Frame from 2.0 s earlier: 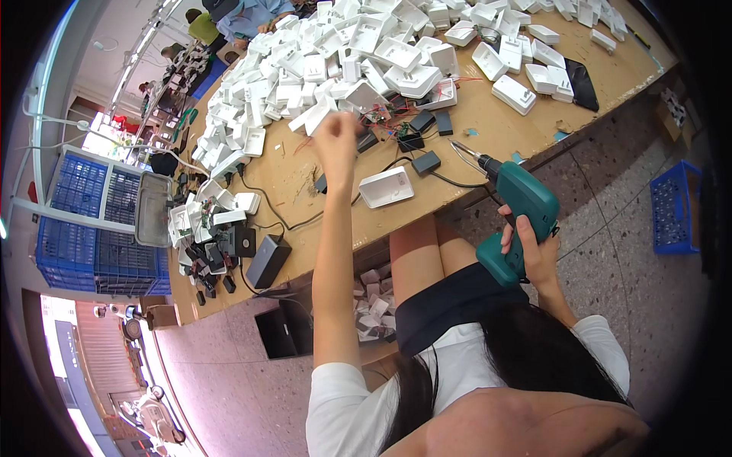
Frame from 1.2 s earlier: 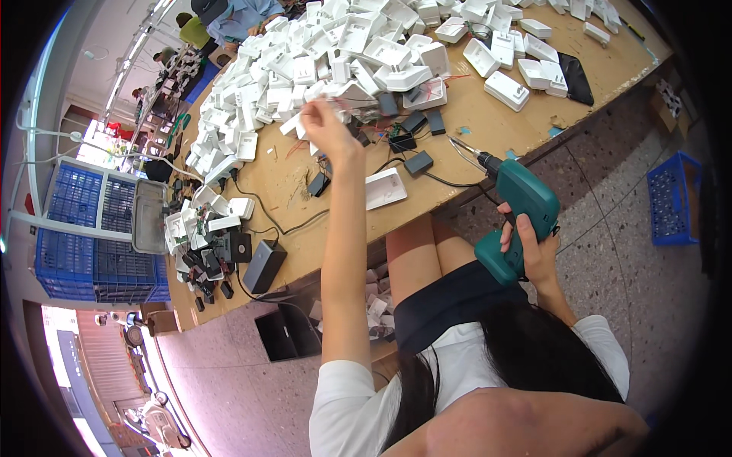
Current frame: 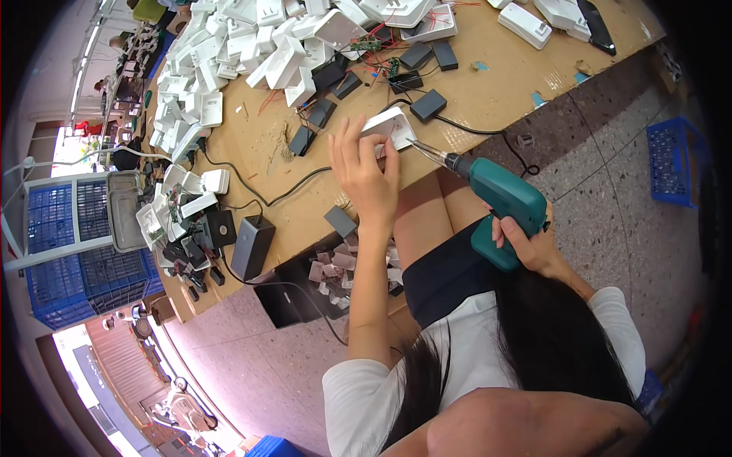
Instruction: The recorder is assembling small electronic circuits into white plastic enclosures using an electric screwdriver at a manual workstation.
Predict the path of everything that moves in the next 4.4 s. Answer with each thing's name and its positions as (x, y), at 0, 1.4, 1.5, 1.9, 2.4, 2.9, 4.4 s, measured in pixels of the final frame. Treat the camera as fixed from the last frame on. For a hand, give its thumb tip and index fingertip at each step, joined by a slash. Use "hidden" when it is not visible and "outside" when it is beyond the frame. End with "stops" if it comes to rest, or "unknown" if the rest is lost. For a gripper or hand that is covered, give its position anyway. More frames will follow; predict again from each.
teal cordless soldering gun: (506, 195) (411, 195) (409, 196) (408, 198) (409, 207) (409, 218) (476, 236)
white plastic enclosure: (387, 133) (341, 156) (339, 157) (339, 159) (342, 165) (340, 175) (351, 187)
small dark gray module with wired circuit: (340, 222) (310, 225) (308, 226) (307, 227) (310, 233) (308, 242) (317, 264)
left hand: (385, 141)/(379, 140) (342, 160)/(338, 161) (340, 160)/(336, 162) (338, 163)/(334, 165) (340, 169)/(337, 172) (338, 179)/(334, 181) (340, 202)/(319, 200)
right hand: (494, 221)/(491, 198) (399, 212)/(402, 206) (397, 212)/(401, 206) (395, 218)/(400, 211) (396, 226)/(401, 220) (396, 236)/(400, 225) (460, 260)/(450, 229)

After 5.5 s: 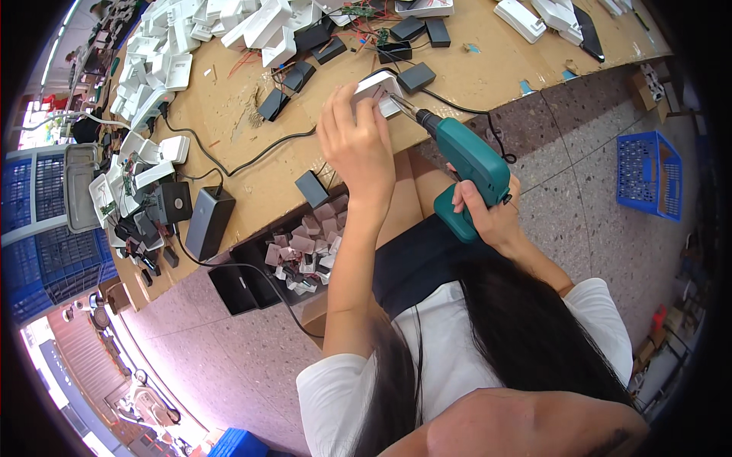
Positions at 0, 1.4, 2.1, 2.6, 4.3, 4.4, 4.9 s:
teal cordless soldering gun: (471, 161) (460, 161) (454, 160) (451, 162) (605, 209) (618, 218) (675, 256)
white plastic enclosure: (375, 97) (362, 104) (358, 107) hidden (377, 127) (367, 130) (29, 272)
small dark gray module with wired circuit: (312, 189) (300, 194) (298, 196) hidden (305, 239) (294, 247) hidden
left hand: (374, 110)/(370, 107) (360, 118)/(358, 118) (355, 121)/(353, 125) unknown
right hand: (455, 182)/(456, 172) (447, 180)/(439, 167) (442, 179)/(435, 177) (440, 181)/(433, 185) (594, 229)/(566, 197) (605, 246)/(577, 209) (663, 293)/(640, 243)

